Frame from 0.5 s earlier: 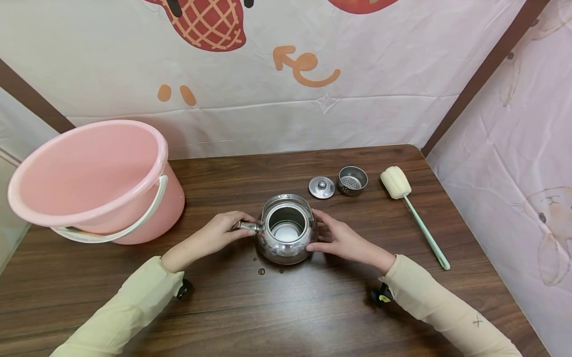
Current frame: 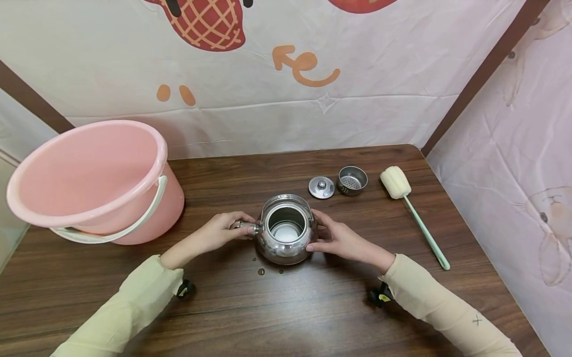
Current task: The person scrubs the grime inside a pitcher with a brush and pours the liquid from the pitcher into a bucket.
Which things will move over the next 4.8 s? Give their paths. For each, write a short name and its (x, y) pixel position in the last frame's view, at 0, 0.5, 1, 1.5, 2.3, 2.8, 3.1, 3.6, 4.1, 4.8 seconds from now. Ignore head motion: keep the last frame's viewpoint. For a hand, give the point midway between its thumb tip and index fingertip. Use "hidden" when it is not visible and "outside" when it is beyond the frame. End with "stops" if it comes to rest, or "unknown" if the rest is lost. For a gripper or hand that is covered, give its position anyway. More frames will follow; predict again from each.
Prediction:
stainless steel teapot: (287, 230) (286, 231) (285, 230) (284, 228) (280, 222) (277, 216) (273, 210) (266, 201) (259, 194) (246, 182)
left hand: (242, 227) (242, 226) (240, 225) (239, 225) (237, 219) (232, 215) (227, 210) (218, 202) (210, 194) (196, 184)
right hand: (296, 227) (295, 226) (294, 226) (294, 224) (294, 217) (291, 211) (288, 206) (282, 196) (276, 186) (266, 175)

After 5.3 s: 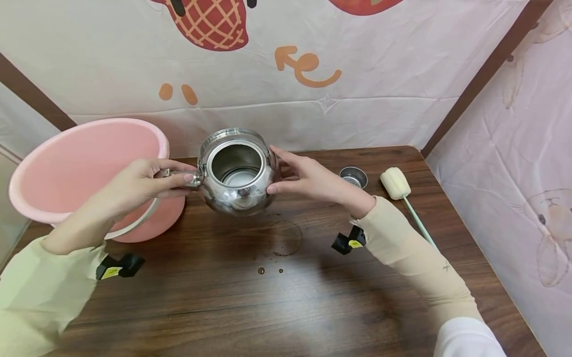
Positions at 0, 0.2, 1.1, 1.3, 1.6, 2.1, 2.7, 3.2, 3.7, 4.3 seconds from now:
stainless steel teapot: (237, 174) (231, 170) (202, 151) (196, 148) (185, 143) (172, 133) (158, 124) (144, 115) (132, 108) (116, 103)
left hand: (184, 175) (178, 173) (146, 162) (142, 159) (131, 155) (112, 143) (99, 136) (83, 132) unknown
right hand: (258, 166) (254, 162) (227, 142) (222, 140) (211, 132) (199, 123) (184, 114) (169, 106) (155, 101) (141, 97)

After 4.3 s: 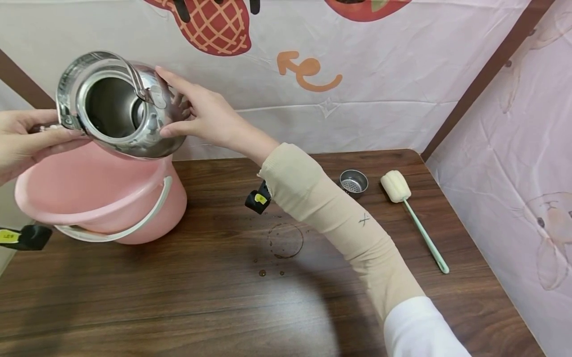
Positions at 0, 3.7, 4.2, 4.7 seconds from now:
stainless steel teapot: (122, 106) (83, 106) (78, 105) (75, 110)
right hand: (147, 100) (119, 109) (108, 106) (108, 110)

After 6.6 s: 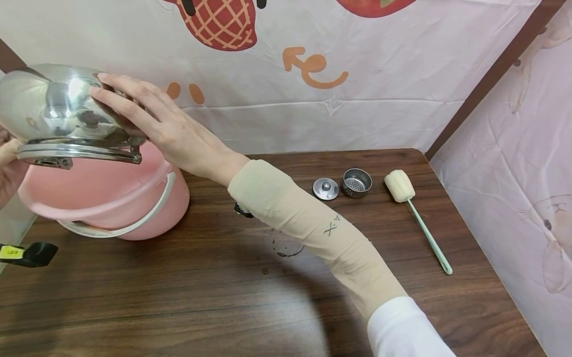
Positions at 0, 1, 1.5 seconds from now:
right hand: (108, 104) (91, 104) (92, 104)

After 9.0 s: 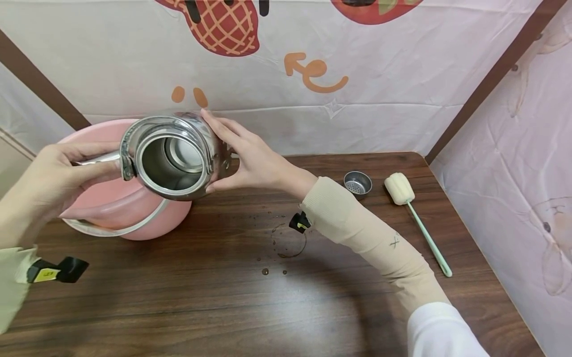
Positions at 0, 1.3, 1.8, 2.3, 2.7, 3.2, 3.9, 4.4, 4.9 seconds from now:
stainless steel teapot: (174, 156) (220, 173) (234, 178) (251, 186) (261, 190) (272, 195) (283, 205) (286, 214) (289, 222)
left hand: (114, 157) (168, 172) (186, 177) (201, 182) (213, 185) (225, 191) (236, 202) (240, 210) (244, 218)
right hand: (193, 152) (235, 168) (251, 173) (263, 180) (272, 184) (282, 189) (293, 198) (295, 207) (299, 215)

